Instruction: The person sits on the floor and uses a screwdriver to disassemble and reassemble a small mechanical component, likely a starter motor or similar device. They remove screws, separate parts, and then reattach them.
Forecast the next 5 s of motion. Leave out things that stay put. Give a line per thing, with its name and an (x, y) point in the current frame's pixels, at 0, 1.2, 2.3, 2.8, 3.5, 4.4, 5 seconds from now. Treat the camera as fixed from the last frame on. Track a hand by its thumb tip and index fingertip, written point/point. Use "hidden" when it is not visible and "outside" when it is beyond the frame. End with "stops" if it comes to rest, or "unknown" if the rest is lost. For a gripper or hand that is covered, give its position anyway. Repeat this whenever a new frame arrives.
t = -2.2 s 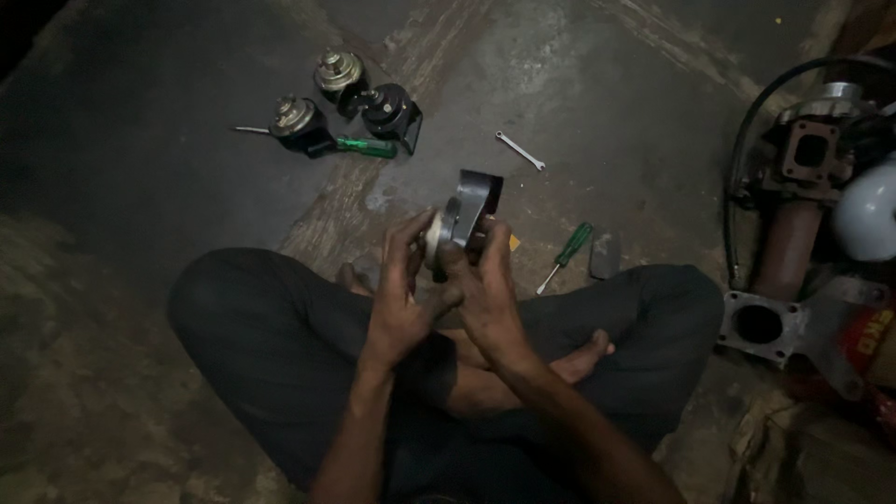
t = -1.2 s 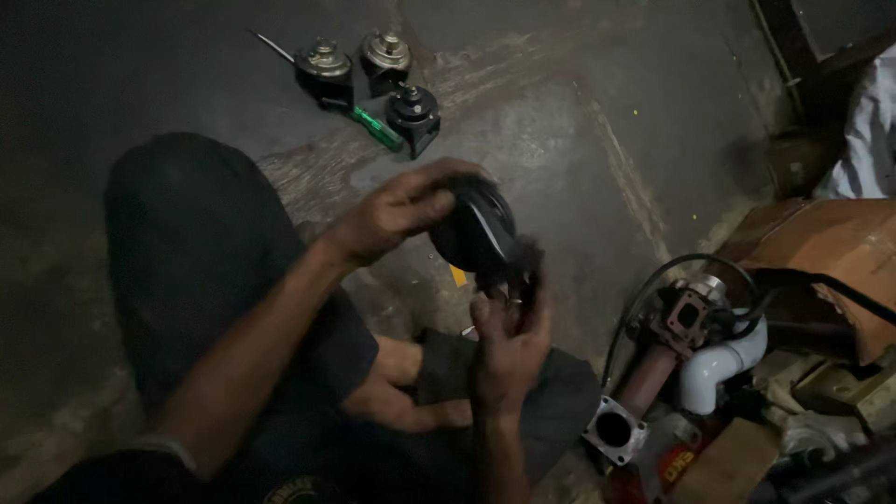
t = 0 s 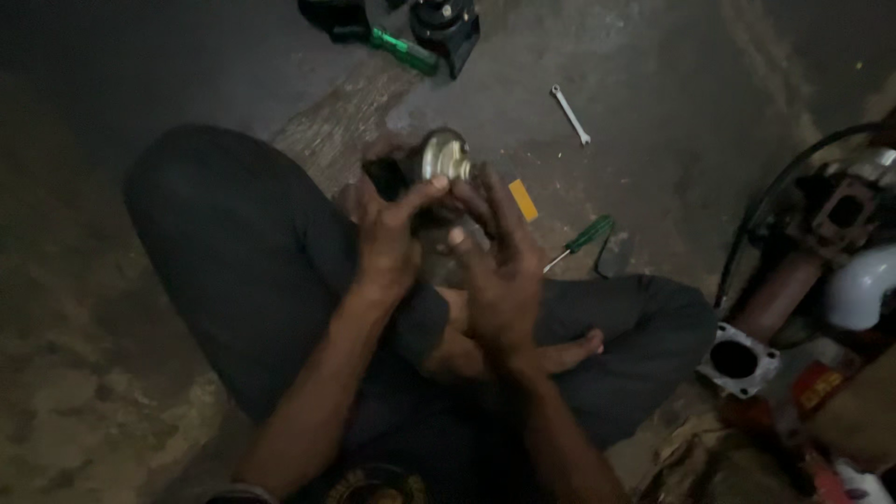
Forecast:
black snail horn with metal back: (427, 165) (446, 180) (467, 200) (467, 206) (482, 215) (478, 215) (474, 214)
left hand: (446, 188)/(425, 149) (461, 196)/(445, 140) (489, 228)/(478, 161) (489, 239)/(483, 169) (501, 243)/(492, 178) (497, 243)/(490, 183) (492, 241)/(486, 181)
right hand: (454, 233)/(487, 175) (487, 199)/(485, 188) (506, 192)/(524, 178) (519, 183)/(525, 171) (551, 211)/(534, 188) (542, 220)/(527, 188) (552, 224)/(532, 188)

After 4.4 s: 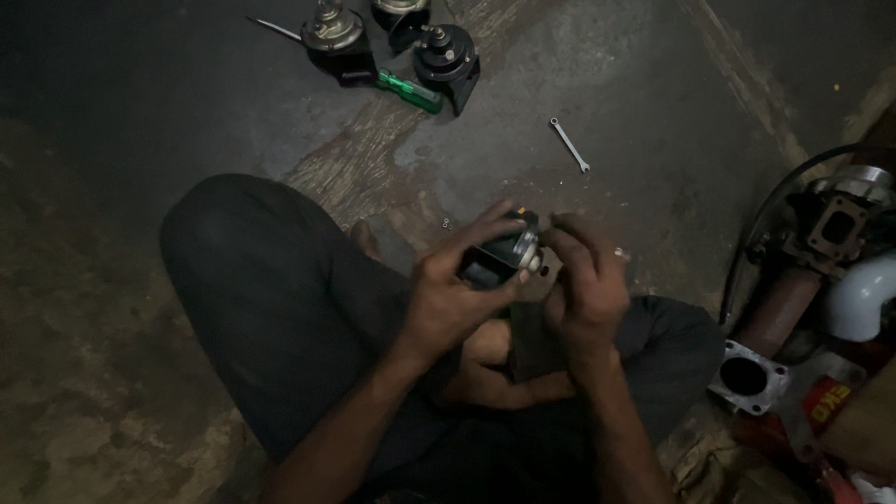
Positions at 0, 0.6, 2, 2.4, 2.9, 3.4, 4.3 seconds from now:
black snail horn with metal back: (504, 252) (501, 252) (517, 270) (512, 283) (522, 291) stops
short green-handled screwdriver: (599, 277) (599, 277) (599, 277) (614, 271) (585, 324) stops
left hand: (525, 279)/(516, 223) (519, 277)/(512, 220) (515, 267)/(506, 256) (526, 296)/(505, 272) (536, 304)/(509, 275) (536, 305)/(518, 279) (535, 309)/(517, 282)
right hand: (564, 254)/(550, 225) (574, 257)/(555, 225) (565, 292)/(572, 240) (604, 290)/(603, 265) (563, 350)/(571, 331) (561, 356)/(573, 328) (564, 352)/(573, 338)

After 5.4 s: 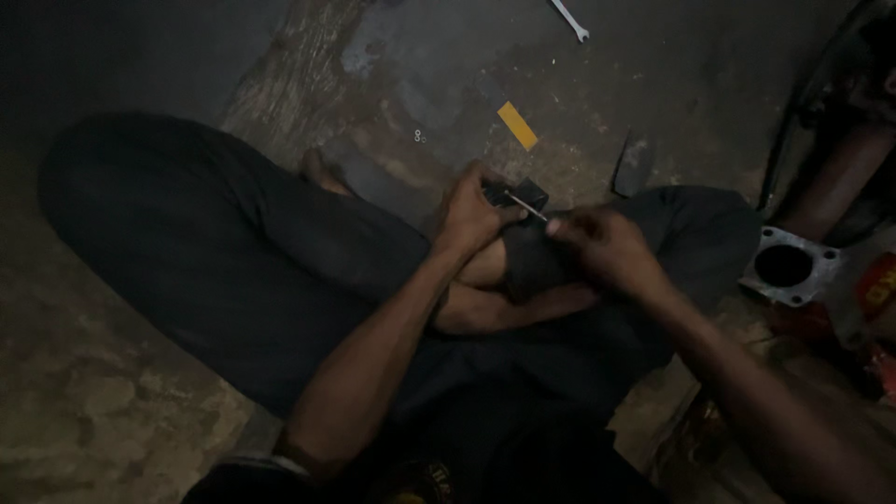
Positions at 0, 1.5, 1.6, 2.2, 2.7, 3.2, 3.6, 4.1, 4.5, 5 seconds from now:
right hand: (553, 230)/(567, 227) (551, 229)/(572, 216) (548, 238)/(575, 217) (545, 235)/(575, 208) (551, 222)/(566, 231) (556, 229)/(572, 233) (563, 223)/(572, 225) (566, 225)/(579, 241) (558, 238)/(567, 219) (557, 254)/(570, 230)

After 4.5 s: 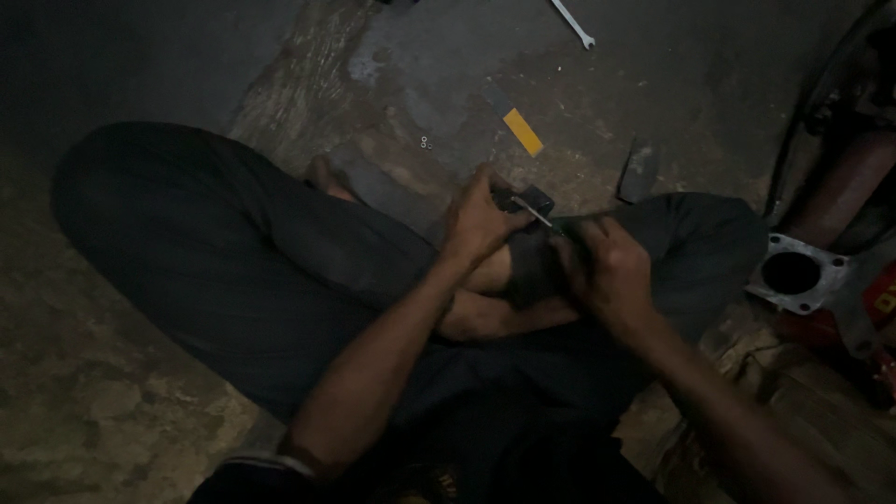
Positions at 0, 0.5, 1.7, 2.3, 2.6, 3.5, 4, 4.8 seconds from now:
short green-handled screwdriver: (553, 228) (553, 230) (555, 231) (555, 227) (554, 226) (550, 226) (558, 227) (554, 43)
left hand: (534, 216)/(504, 187) (533, 216)/(500, 184) (531, 215)/(504, 181) (531, 213)/(505, 185) (529, 214)/(502, 186) (528, 214)/(505, 186) (531, 213)/(504, 186) (546, 188)/(522, 170)
right hand: (559, 246)/(568, 228) (558, 262)/(571, 238) (561, 250)/(572, 236) (558, 245)/(570, 229) (559, 223)/(567, 220) (548, 237)/(562, 235) (561, 208)/(555, 243) (360, 5)/outside

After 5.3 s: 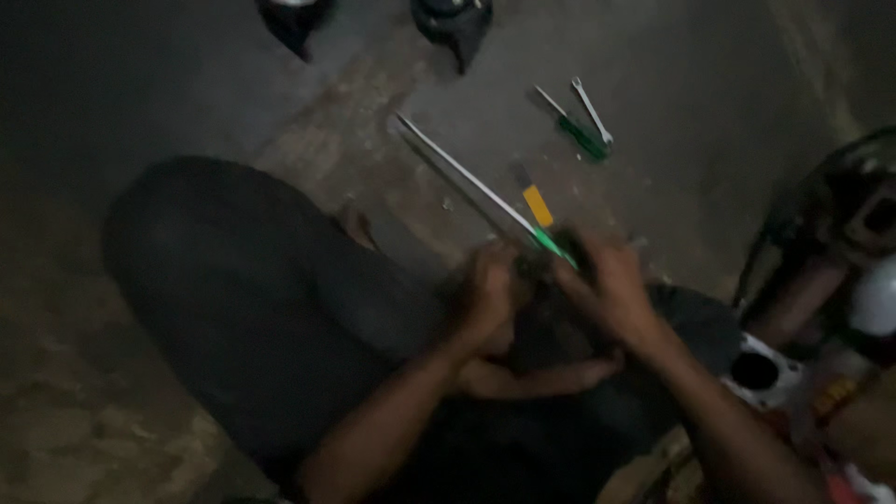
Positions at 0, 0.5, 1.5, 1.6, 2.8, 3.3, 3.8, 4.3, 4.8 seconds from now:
black snail horn with metal back: (521, 274) (533, 279) (533, 281) (532, 281) (532, 279) (531, 281) (530, 278) (518, 278) (502, 282)
long green-handled screwdriver: (525, 225) (608, 391) (624, 388) (624, 388) (627, 373) (630, 372) (632, 361) (660, 321) (599, 359)
left hand: (534, 266)/(522, 237) (544, 297)/(519, 268) (536, 292)/(518, 271) (536, 294)/(517, 272) (533, 290)/(517, 277) (532, 289)/(517, 274) (527, 295)/(510, 268) (511, 282)/(515, 233) (440, 202)/(439, 186)
right hand: (560, 268)/(557, 243) (640, 455)/(657, 427) (662, 449)/(673, 414) (663, 449)/(673, 414) (683, 470)/(678, 395) (703, 428)/(677, 417) (684, 406)/(696, 430) (694, 367)/(685, 363) (633, 403)/(634, 393)

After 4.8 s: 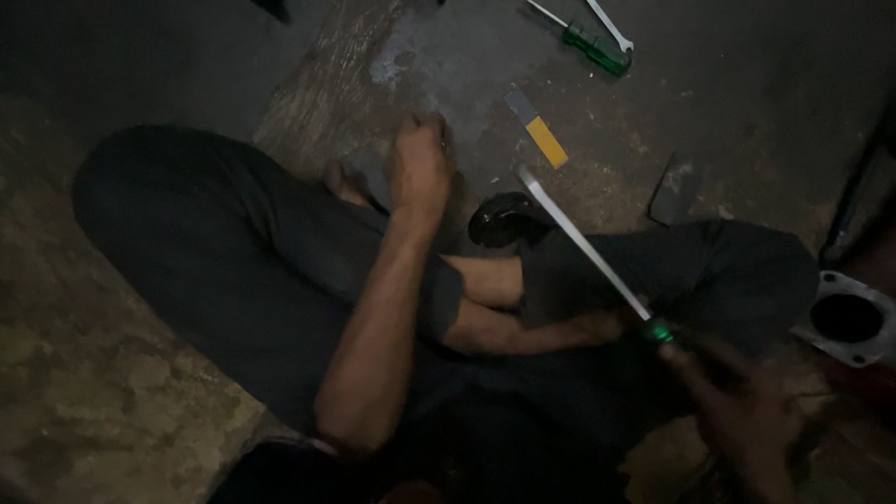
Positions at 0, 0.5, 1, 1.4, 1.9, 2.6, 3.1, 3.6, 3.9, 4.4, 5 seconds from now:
black snail horn with metal back: (507, 221) (507, 221) (507, 221) (521, 219) (527, 225) (529, 226) (528, 226) (536, 221) stops
long green-handled screwdriver: (633, 304) (589, 352) (591, 353) (598, 345) (610, 349) (631, 347) (637, 343) (673, 297) (682, 288) (662, 310) (668, 300)
left hand: (439, 144)/(437, 127) (436, 147)/(440, 140) (456, 167)/(458, 157) (477, 206)/(488, 191) (483, 214)/(494, 198) (484, 213)/(492, 192) (486, 217)/(492, 192) (523, 231)/(503, 206) (518, 229)/(507, 202) (512, 229)/(497, 204) (520, 226)/(494, 210)
right hand: (673, 352)/(678, 342) (622, 420)/(637, 381) (615, 428)/(626, 381) (625, 413)/(640, 374) (640, 419)/(655, 380) (672, 419)/(672, 379) (699, 406)/(692, 369) (733, 357)/(736, 304) (767, 340)/(794, 300) (767, 385)/(822, 355) (791, 374)/(877, 352)

